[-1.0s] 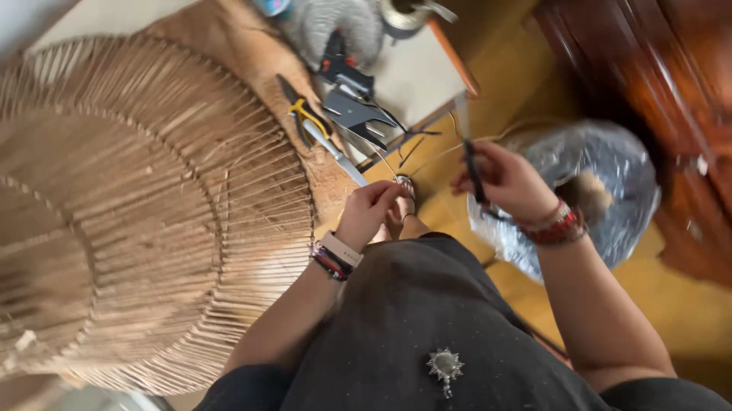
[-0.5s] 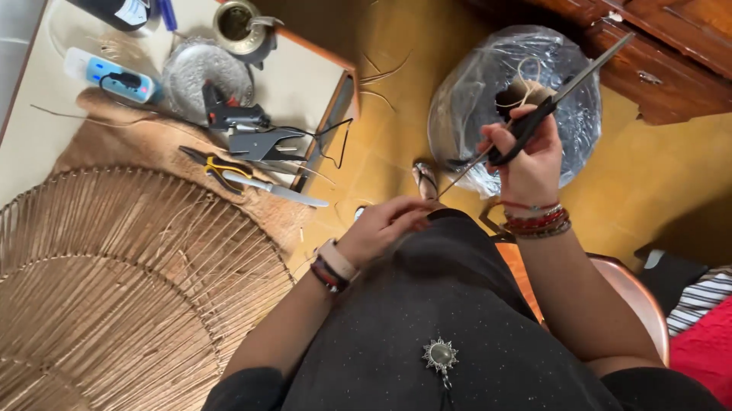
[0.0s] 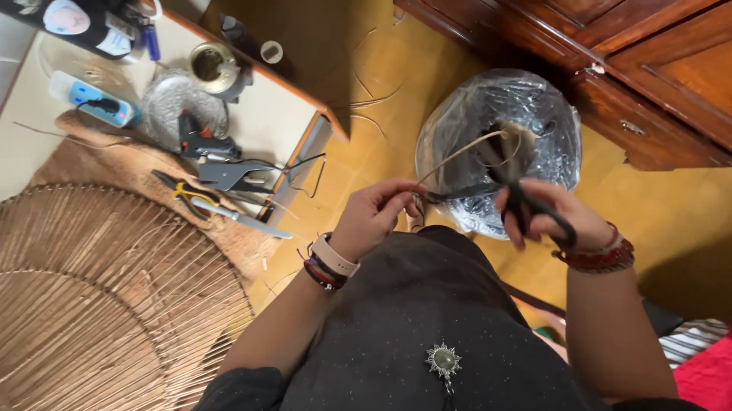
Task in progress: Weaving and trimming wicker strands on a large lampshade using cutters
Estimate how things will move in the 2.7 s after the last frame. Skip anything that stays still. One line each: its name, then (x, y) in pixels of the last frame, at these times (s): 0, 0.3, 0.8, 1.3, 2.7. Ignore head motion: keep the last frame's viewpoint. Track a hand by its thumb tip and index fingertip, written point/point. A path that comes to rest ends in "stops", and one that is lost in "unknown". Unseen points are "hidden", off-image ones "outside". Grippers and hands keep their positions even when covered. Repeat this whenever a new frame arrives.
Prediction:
black-handled scissors: (516, 192) (562, 147) (589, 125) (336, 139) (209, 138)
thin wicker strand: (440, 166) (497, 152) (527, 144) (301, 165) (183, 186)
left hand: (408, 194)/(425, 192) (461, 175)/(474, 169) (496, 163)/(508, 156) (317, 192)/(329, 183) (182, 207)/(177, 207)
right hand: (534, 223)/(498, 208) (559, 190)/(528, 185) (554, 173)/(557, 169) (366, 158)/(359, 134) (198, 195)/(189, 192)

